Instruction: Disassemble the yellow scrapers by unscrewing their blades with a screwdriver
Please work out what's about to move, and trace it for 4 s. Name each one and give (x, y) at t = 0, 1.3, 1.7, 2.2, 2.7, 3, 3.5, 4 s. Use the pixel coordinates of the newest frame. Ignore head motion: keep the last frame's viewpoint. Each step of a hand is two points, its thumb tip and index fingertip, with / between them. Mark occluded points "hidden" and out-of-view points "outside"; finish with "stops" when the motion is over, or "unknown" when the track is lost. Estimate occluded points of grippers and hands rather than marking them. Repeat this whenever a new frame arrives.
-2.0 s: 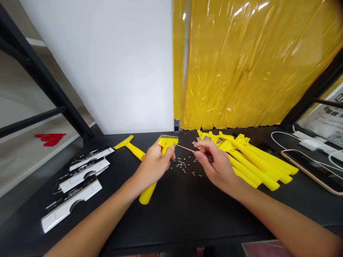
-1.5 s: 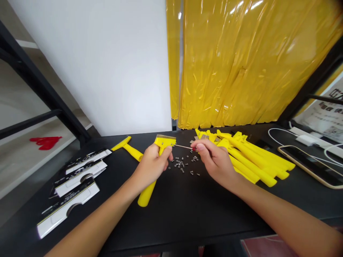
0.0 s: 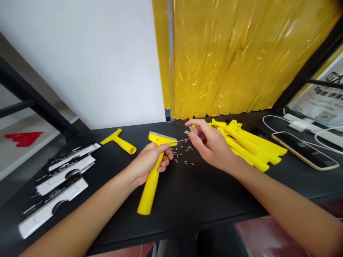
red-handled screwdriver: (193, 138) (190, 138) (192, 133) (187, 139) (187, 138) (186, 140) (190, 139) (187, 141)
left hand: (173, 144)/(170, 154) (172, 145)/(170, 154) (173, 143)/(171, 154) (170, 140)/(171, 145) (170, 140)/(172, 143) (170, 140)/(170, 143) (175, 143)/(176, 151) (169, 137)/(169, 143)
right hand: (191, 135)/(185, 127) (187, 139)/(183, 129) (192, 130)/(192, 133) (188, 139)/(186, 140) (190, 138)/(187, 141) (189, 143)/(184, 133) (198, 136)/(193, 140) (191, 137)/(186, 130)

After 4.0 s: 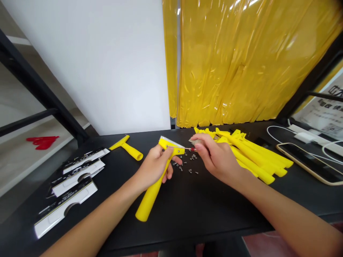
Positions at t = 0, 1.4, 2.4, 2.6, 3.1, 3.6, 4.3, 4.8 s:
yellow scraper: (158, 178) (154, 169) (153, 170) (153, 168) (153, 170) (153, 167) (160, 180) (164, 184)
red-handled screwdriver: (193, 150) (192, 149) (188, 157) (186, 160) (187, 157) (186, 154) (193, 148) (194, 152)
left hand: (176, 146)/(175, 151) (171, 148)/(172, 154) (168, 146)/(168, 149) (167, 146)/(168, 149) (167, 146)/(169, 147) (166, 144)/(167, 147) (173, 151)/(173, 157) (174, 146)/(177, 156)
right hand: (197, 146)/(192, 140) (192, 147)/(199, 161) (188, 154)/(190, 166) (184, 164)/(189, 170) (185, 156)/(185, 167) (186, 152)/(184, 163) (195, 147)/(192, 139) (198, 151)/(191, 141)

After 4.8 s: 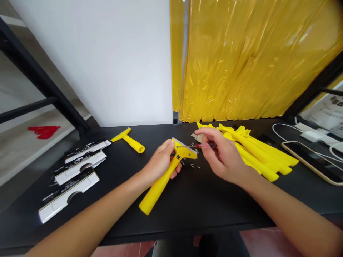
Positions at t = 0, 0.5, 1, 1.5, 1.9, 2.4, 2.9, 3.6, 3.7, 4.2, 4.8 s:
yellow scraper: (166, 177) (167, 181) (162, 172) (164, 162) (166, 161) (162, 158) (160, 159) (137, 162) (138, 161) (146, 155) (141, 161)
red-handled screwdriver: (198, 146) (200, 145) (205, 135) (216, 172) (215, 171) (218, 169) (221, 164) hidden hidden hidden hidden
metal scraper blade: hidden hidden hidden (191, 147) (192, 148) (195, 144) (194, 141) (204, 132) (201, 133) hidden hidden
yellow blade clamp plate: hidden hidden hidden (186, 148) (187, 150) (189, 144) (177, 154) (177, 154) (177, 154) (174, 150) (182, 131)
left hand: (177, 140)/(180, 149) (184, 146)/(184, 152) (183, 147)/(182, 149) (181, 156)/(188, 152) (181, 157)/(185, 144) (172, 151)/(179, 134) (170, 149)/(178, 137) (160, 137)/(158, 142) (159, 138)/(158, 141) (157, 135)/(155, 135) (154, 137)/(145, 123)
right hand: (203, 145)/(195, 135) (200, 144)/(197, 138) (215, 133)/(205, 136) (189, 142)/(197, 152) (189, 148)/(196, 150) (192, 142)/(200, 147) (195, 139)/(198, 144) (209, 131)/(210, 131) (206, 130)/(207, 130) (174, 156)/(183, 153) (185, 135)/(190, 133)

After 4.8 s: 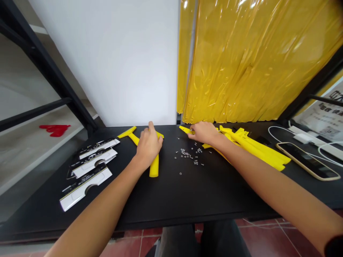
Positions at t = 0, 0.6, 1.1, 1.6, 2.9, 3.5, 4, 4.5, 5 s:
yellow scraper: (133, 138) (129, 135) (159, 140) (167, 154) (164, 157) (161, 151) (162, 159) stops
red-handled screwdriver: hidden (184, 134) (207, 125) (212, 132) (209, 135) (198, 142) (197, 146) (197, 144) (200, 140)
yellow blade clamp plate: (186, 131) (189, 130) (193, 130) stops
left hand: (161, 136)/(153, 122) (135, 138)/(125, 129) (173, 132)/(171, 129) (174, 125)/(181, 139) (180, 133)/(176, 140) (177, 133)/(172, 137) (179, 136)/(178, 148) stops
right hand: (189, 134)/(193, 133) (179, 134)/(179, 132) (210, 125)/(205, 126) (215, 134)/(209, 131) (213, 140)/(209, 135) (197, 141)/(201, 153) (194, 146)/(199, 153) (197, 142)/(200, 151) (203, 138)/(201, 134)

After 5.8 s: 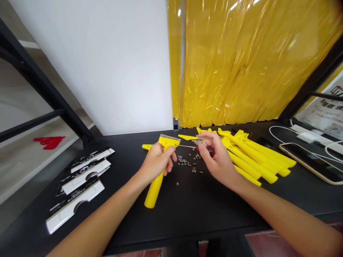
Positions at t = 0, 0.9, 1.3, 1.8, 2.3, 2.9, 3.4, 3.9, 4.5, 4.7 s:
yellow scraper: (160, 172) (163, 181) (164, 179) (165, 183) (163, 178) (164, 178) (166, 177) (165, 177) stops
red-handled screwdriver: (197, 148) (203, 150) (202, 150) (203, 148) (208, 143) (199, 147) (201, 149) (198, 149) (199, 150) (193, 153)
left hand: (175, 148)/(175, 159) (182, 152)/(182, 167) (182, 152)/(180, 165) (185, 157)/(185, 167) (182, 150)/(183, 157) (185, 150)/(185, 157) (182, 149)/(187, 157) (182, 151)/(184, 156) (185, 152)/(185, 163) (183, 150)/(182, 161)
right hand: (200, 146)/(198, 138) (208, 143)/(201, 140) (201, 145)/(199, 144) (204, 143)/(201, 143) (211, 142)/(208, 142) (203, 152)/(199, 149) (203, 151)/(200, 149) (201, 153)/(198, 149) (202, 153)/(195, 149) (199, 160)/(191, 159)

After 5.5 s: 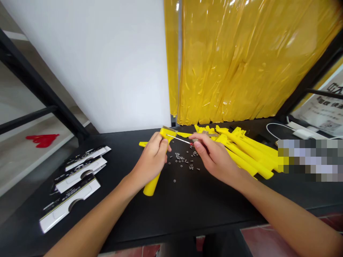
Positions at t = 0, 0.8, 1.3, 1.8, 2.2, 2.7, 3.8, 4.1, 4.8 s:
yellow scraper: (158, 162) (159, 156) (158, 161) (161, 165) (159, 164) (158, 161) (163, 170) (166, 179) (167, 180)
red-handled screwdriver: (192, 144) (191, 148) (195, 145) (191, 149) (191, 146) (191, 148) (198, 147) (200, 144) (204, 144)
left hand: (168, 141)/(171, 147) (171, 143)/(173, 138) (169, 142)/(171, 135) (176, 146)/(173, 132) (175, 143)/(174, 141) (172, 144)/(173, 141) (180, 148)/(179, 148) (186, 152)/(182, 156) (186, 154)/(186, 156)
right hand: (195, 147)/(189, 142) (191, 151)/(192, 156) (196, 145)/(192, 134) (189, 150)/(194, 157) (191, 148)/(194, 154) (190, 149)/(194, 153) (201, 143)/(196, 144) (200, 144)/(199, 141) (206, 140)/(201, 129)

